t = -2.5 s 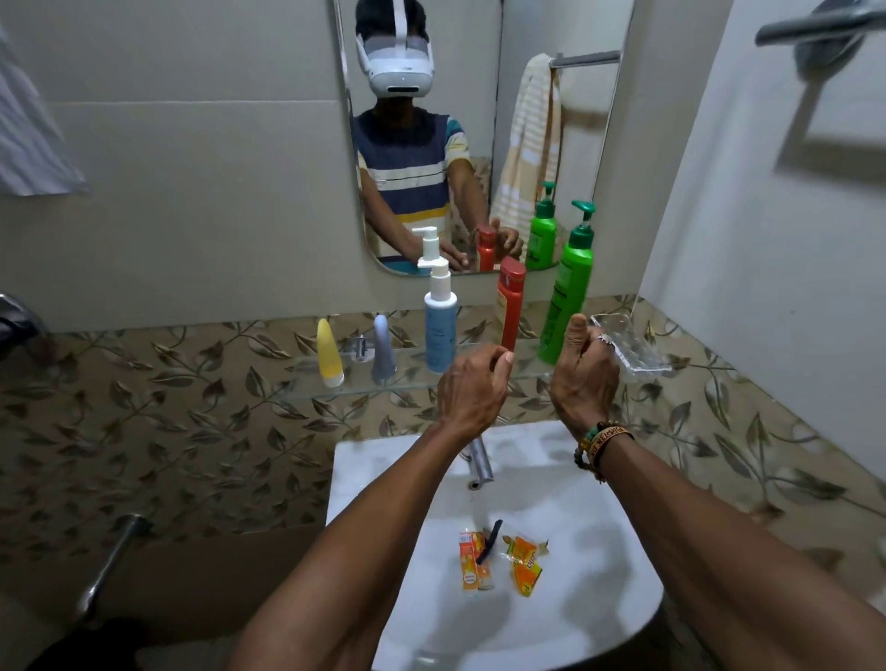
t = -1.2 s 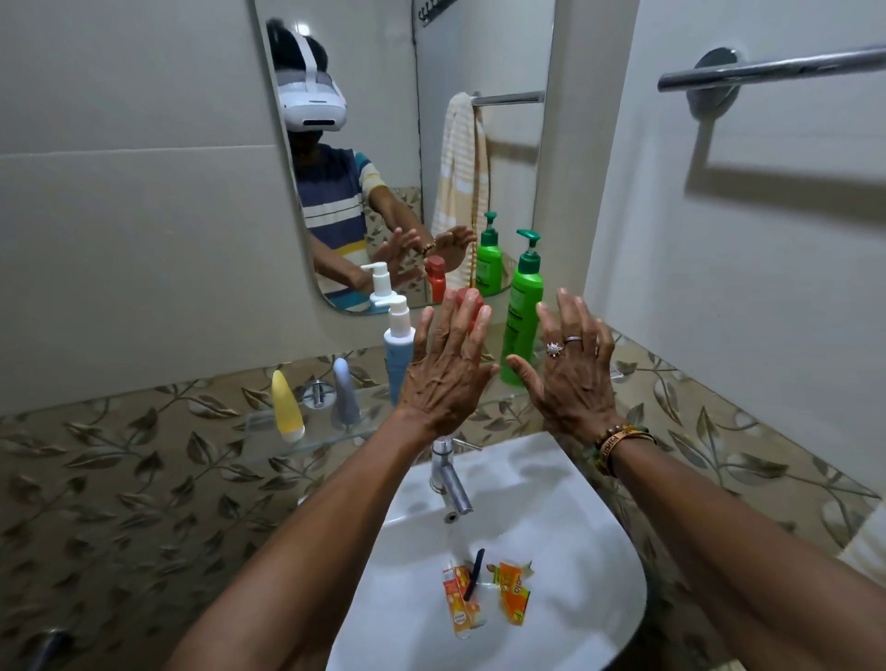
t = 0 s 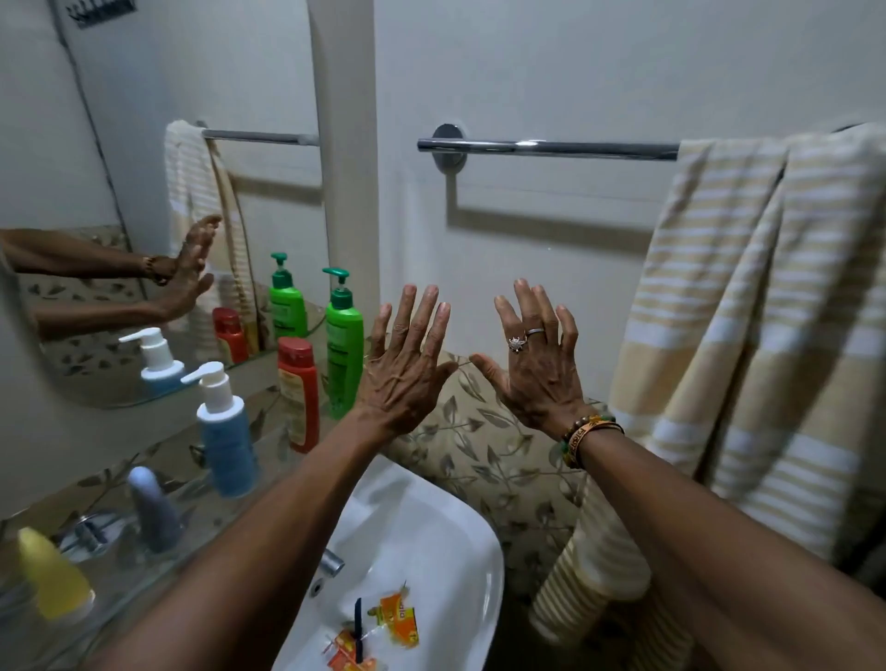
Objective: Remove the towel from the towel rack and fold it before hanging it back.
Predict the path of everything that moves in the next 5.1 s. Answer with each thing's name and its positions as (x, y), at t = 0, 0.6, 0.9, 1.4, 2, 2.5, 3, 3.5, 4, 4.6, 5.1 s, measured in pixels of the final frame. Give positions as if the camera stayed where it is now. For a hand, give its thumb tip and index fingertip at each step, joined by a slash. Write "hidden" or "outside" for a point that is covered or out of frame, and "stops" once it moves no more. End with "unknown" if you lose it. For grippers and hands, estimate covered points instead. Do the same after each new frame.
left hand: (454, 357)/(438, 303) (507, 397)/(495, 333) (546, 393)/(527, 326) (611, 425)/(594, 350) (719, 505)/(712, 410) (808, 551)/(797, 435) outside outside outside outside outside
right hand: (479, 350)/(508, 297) (536, 385)/(567, 331) (571, 387)/(608, 326) (652, 435)/(703, 379) (799, 533)/outside outside outside outside outside outside outside

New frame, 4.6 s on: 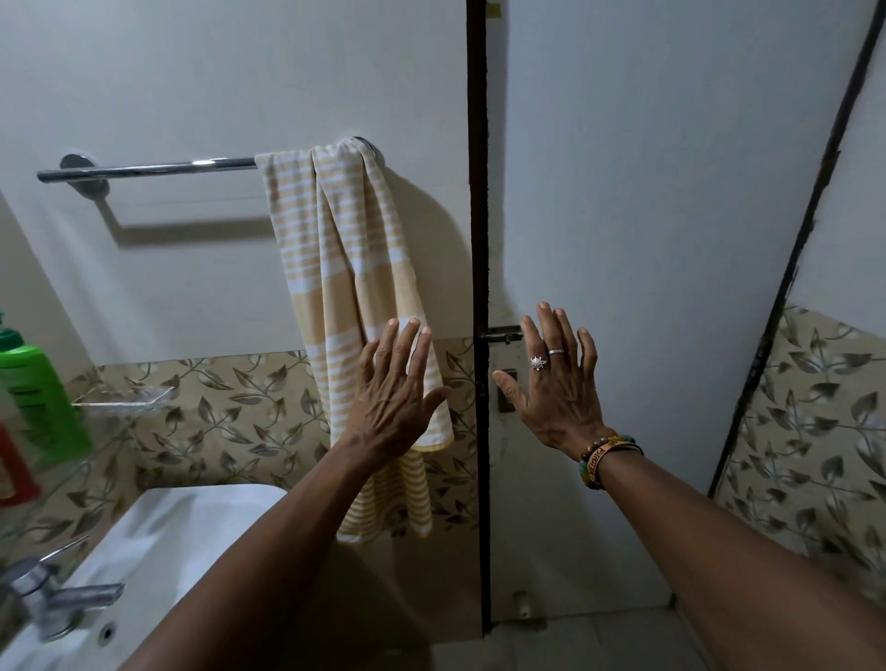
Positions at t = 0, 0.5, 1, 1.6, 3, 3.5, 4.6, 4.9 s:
left hand: (446, 384)/(418, 330) (442, 402)/(418, 348) (419, 388)/(396, 334) (397, 360)/(372, 307) (385, 311)/(357, 265) (381, 308)/(356, 261) (339, 266)/(277, 254) (326, 272)/(319, 280)
right hand: (502, 369)/(530, 321) (497, 381)/(523, 334) (468, 379)/(496, 333) (447, 353)/(474, 304) (428, 307)/(451, 265) (425, 294)/(447, 253) (382, 244)/(383, 247) (346, 219)/(325, 275)

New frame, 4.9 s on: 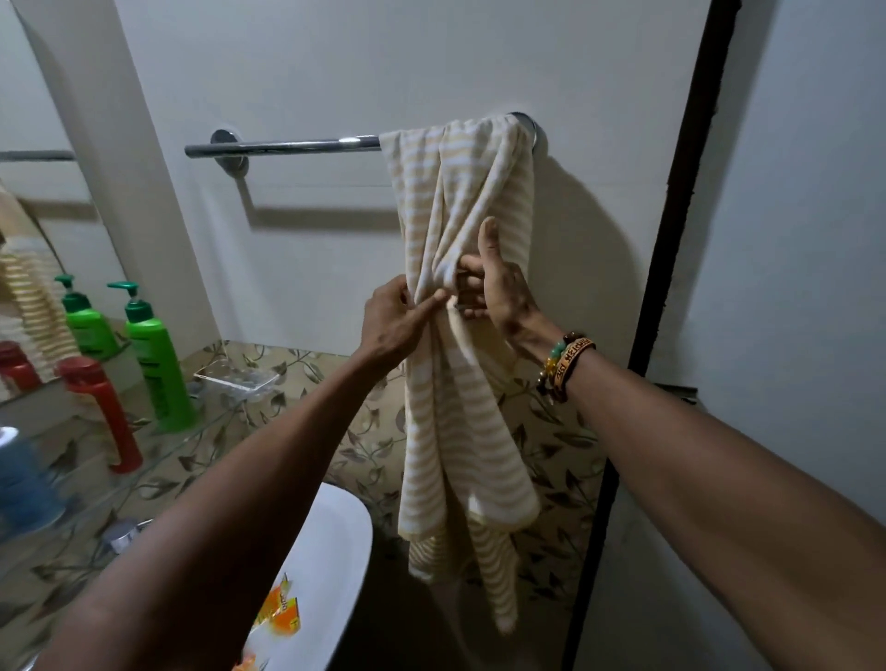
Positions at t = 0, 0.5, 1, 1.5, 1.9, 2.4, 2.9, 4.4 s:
yellow and white striped towel: (464, 353) (411, 344) (421, 351) (424, 369) (427, 343) (435, 348) (421, 346) (450, 331)
left hand: (445, 288)/(435, 296) (322, 268)/(325, 284) (392, 279)/(374, 297) (413, 263)/(469, 275) (481, 308)/(512, 314) (467, 347)/(463, 341) (375, 308)/(383, 305) (354, 159)/(378, 168)
right hand: (483, 225)/(443, 295) (464, 270)/(485, 272) (528, 260)/(507, 291) (475, 232)/(482, 265) (483, 271)/(486, 280) (497, 261)/(477, 299) (474, 257)/(470, 287) (403, 159)/(394, 166)

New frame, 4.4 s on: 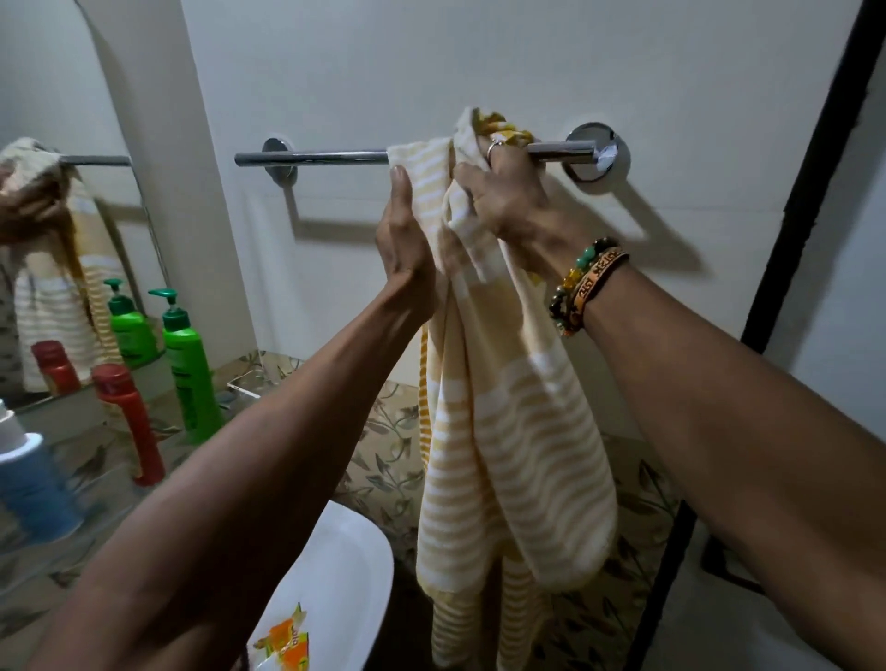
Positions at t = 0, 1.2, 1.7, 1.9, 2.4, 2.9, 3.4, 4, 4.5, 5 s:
yellow and white striped towel: (498, 374) (455, 380) (456, 388) (458, 394) (461, 398) (458, 379) (460, 379) (467, 363) (470, 377) (421, 434)
left hand: (403, 171)/(429, 181) (449, 462)/(454, 420) (429, 329)/(390, 316) (496, 278)/(407, 231) (470, 339)/(458, 304) (486, 440)/(479, 402) (474, 260)/(428, 255) (458, 349)/(452, 302) (465, 408)/(484, 390) (436, 391)/(401, 352)
right hand: (458, 171)/(447, 180) (424, 258)/(446, 265) (461, 340)/(471, 373) (460, 390)/(472, 382) (496, 330)/(484, 345) (411, 269)/(448, 286) (438, 365)/(443, 349) (506, 266)/(483, 287) (416, 294)/(432, 285) (469, 391)/(475, 384)

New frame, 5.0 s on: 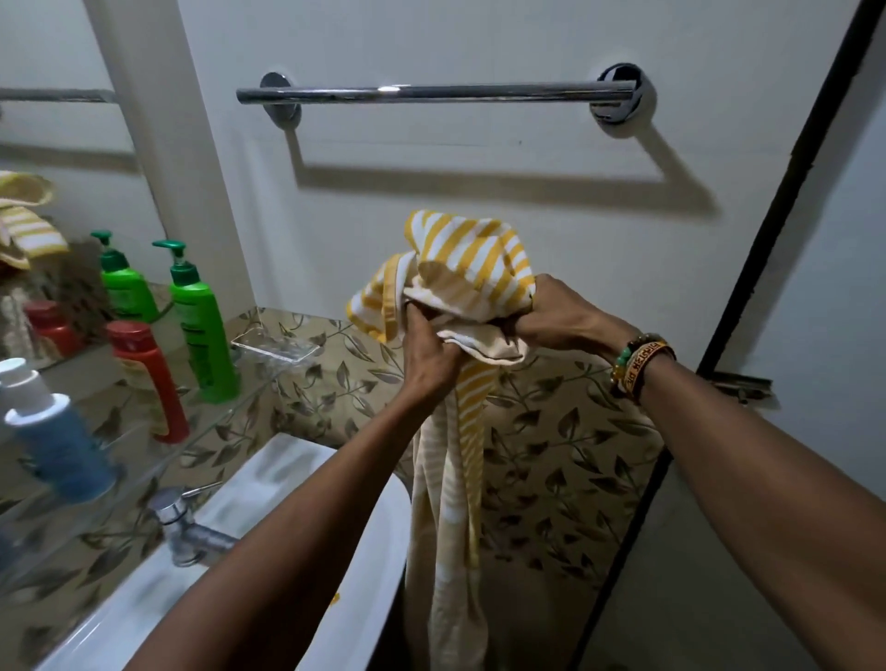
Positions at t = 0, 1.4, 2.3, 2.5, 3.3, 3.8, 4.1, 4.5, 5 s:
yellow and white striped towel: (460, 374) (479, 414) (490, 402) (488, 399) (496, 428) (522, 428) (549, 416) (548, 403) (534, 421)
left hand: (472, 334)/(433, 298) (472, 259)/(465, 252) (446, 246)/(444, 251) (428, 249)/(423, 257) (494, 277)/(500, 262) (546, 345)/(547, 304) (554, 265)/(544, 289) (537, 290)/(500, 313) (520, 283)/(491, 296)
right hand: (508, 331)/(509, 325) (521, 313)/(518, 293) (638, 311)/(632, 316) (665, 332)/(659, 350) (535, 284)/(537, 287) (580, 227)/(579, 241) (616, 200)/(611, 211) (683, 181)/(679, 194) (617, 210)/(620, 219)

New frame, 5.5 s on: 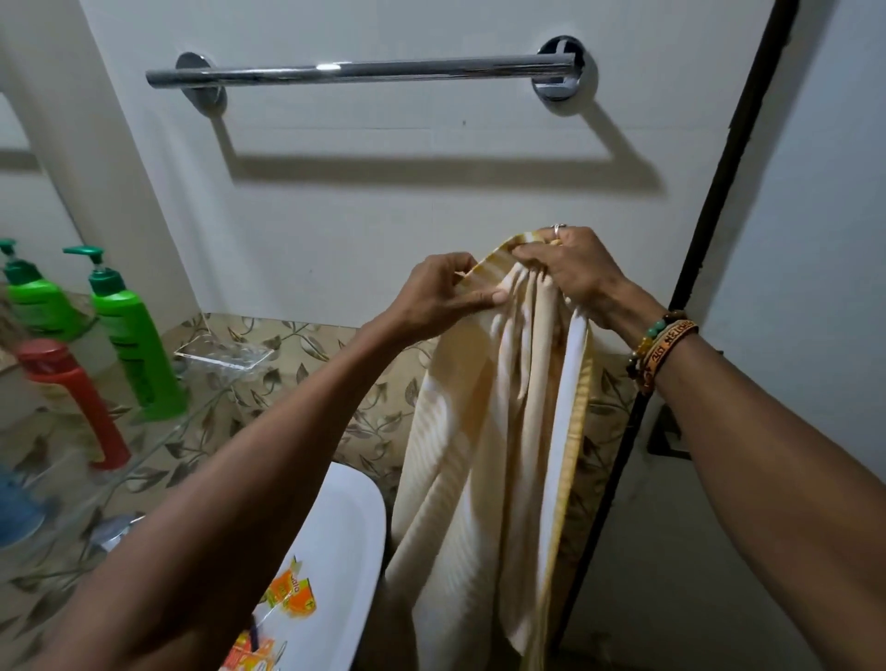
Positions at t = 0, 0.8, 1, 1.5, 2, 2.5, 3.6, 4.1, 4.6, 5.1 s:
yellow and white striped towel: (485, 443) (505, 438) (497, 435) (505, 439) (511, 435) (501, 456) (527, 464) (515, 458) (535, 444) (516, 448)
left hand: (506, 295)/(484, 294) (471, 272)/(467, 291) (516, 255)/(498, 270) (470, 339)/(447, 343) (431, 271)/(416, 298) (527, 266)/(509, 265) (508, 305)/(517, 302) (489, 344)/(467, 343) (432, 363)/(407, 377) (451, 303)/(443, 303)
right hand: (513, 252)/(519, 270) (536, 276)/(530, 244) (507, 304)/(511, 305) (542, 268)/(544, 288) (579, 266)/(576, 270) (516, 299)/(506, 299) (512, 317)/(494, 300) (540, 319)/(551, 322) (538, 316)/(545, 318) (508, 290)/(520, 272)

